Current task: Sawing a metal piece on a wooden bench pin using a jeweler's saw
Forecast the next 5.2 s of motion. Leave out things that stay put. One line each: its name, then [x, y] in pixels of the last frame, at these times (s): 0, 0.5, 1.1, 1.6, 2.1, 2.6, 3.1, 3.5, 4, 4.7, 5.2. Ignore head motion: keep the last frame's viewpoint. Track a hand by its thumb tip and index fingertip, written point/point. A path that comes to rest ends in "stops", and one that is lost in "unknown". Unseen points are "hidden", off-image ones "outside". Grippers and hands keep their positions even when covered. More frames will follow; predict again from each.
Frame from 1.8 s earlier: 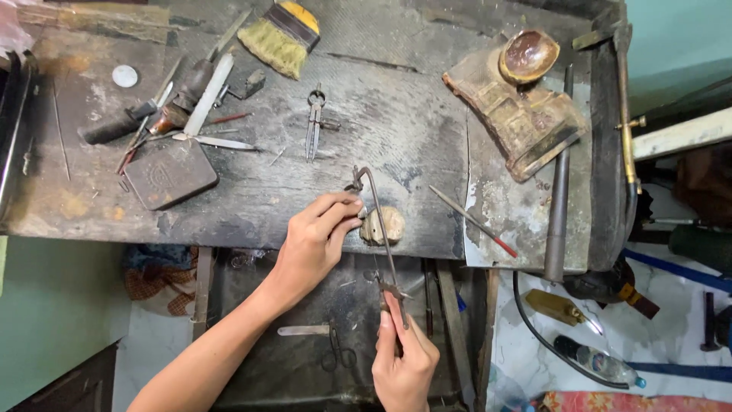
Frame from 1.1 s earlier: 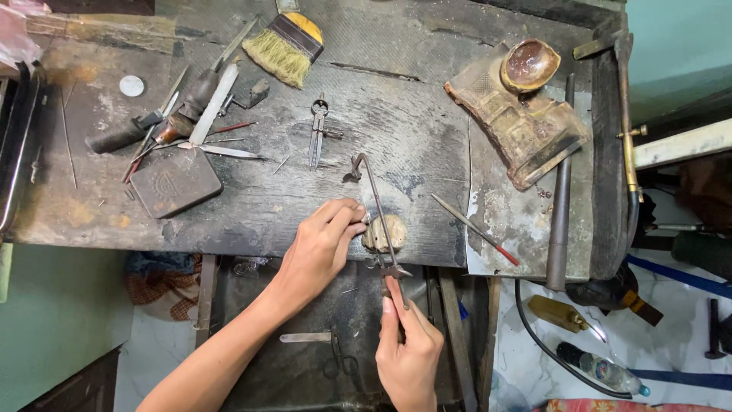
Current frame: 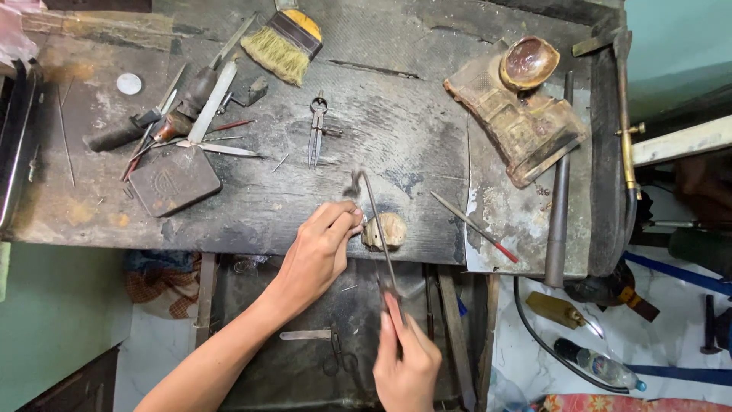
jeweler's saw with wooden handle: [385, 250] [375, 219] [386, 254] [379, 248] [379, 241] [374, 220] [385, 254] [385, 249] [388, 254] [382, 243] [376, 218]
right hand: [385, 319]/[388, 294] [374, 291]/[376, 266] [384, 326]/[386, 302] [381, 318]/[381, 294] [378, 311]/[381, 286] [374, 293]/[377, 268] [383, 321]/[385, 298] [386, 318]/[387, 296] [392, 327]/[392, 303] [383, 313]/[385, 290] [372, 288]/[376, 266]

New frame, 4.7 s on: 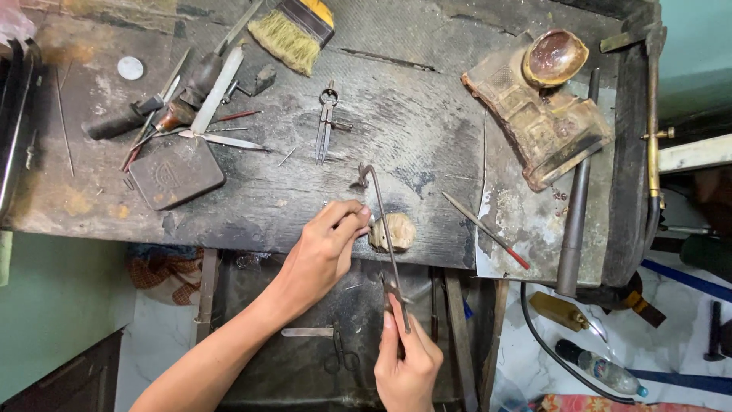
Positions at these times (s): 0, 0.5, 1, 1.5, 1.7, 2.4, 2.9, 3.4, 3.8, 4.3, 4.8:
jeweler's saw with wooden handle: [390, 246] [384, 220] [389, 239] [392, 249] [392, 252] [390, 259] [383, 221] [383, 242] [386, 255] [387, 241] [386, 231]
left hand: [361, 225]/[365, 218] [361, 228]/[365, 219] [355, 228]/[365, 219] [357, 228]/[364, 223] [363, 232]/[365, 223] [357, 229]/[363, 228] stops
right hand: [389, 319]/[391, 295] [378, 293]/[383, 270] [387, 320]/[390, 294] [392, 329]/[395, 300] [393, 332]/[395, 302] [389, 339]/[393, 313] [375, 296]/[383, 271] [374, 322]/[382, 294] [378, 332]/[383, 309] [375, 319]/[384, 294] [372, 308]/[380, 283]

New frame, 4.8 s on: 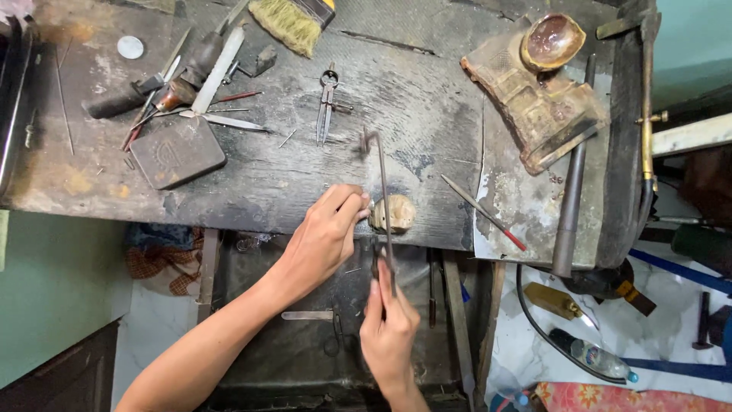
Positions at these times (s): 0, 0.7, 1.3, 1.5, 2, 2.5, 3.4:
jeweler's saw with wooden handle: [385, 212] [386, 214] [387, 219] [388, 243] [418, 244] stops
left hand: [359, 208]/[362, 211] [358, 207]/[361, 214] [360, 206]/[361, 212] [361, 206]/[362, 215] [365, 209]/[365, 206] [364, 215]/[361, 184] [366, 217]/[355, 206]
right hand: [372, 287]/[380, 262] [373, 286]/[380, 262] [372, 288]/[381, 264] [374, 310]/[382, 287] [397, 304]/[403, 286] [397, 301]/[404, 281] [399, 301]/[409, 276]

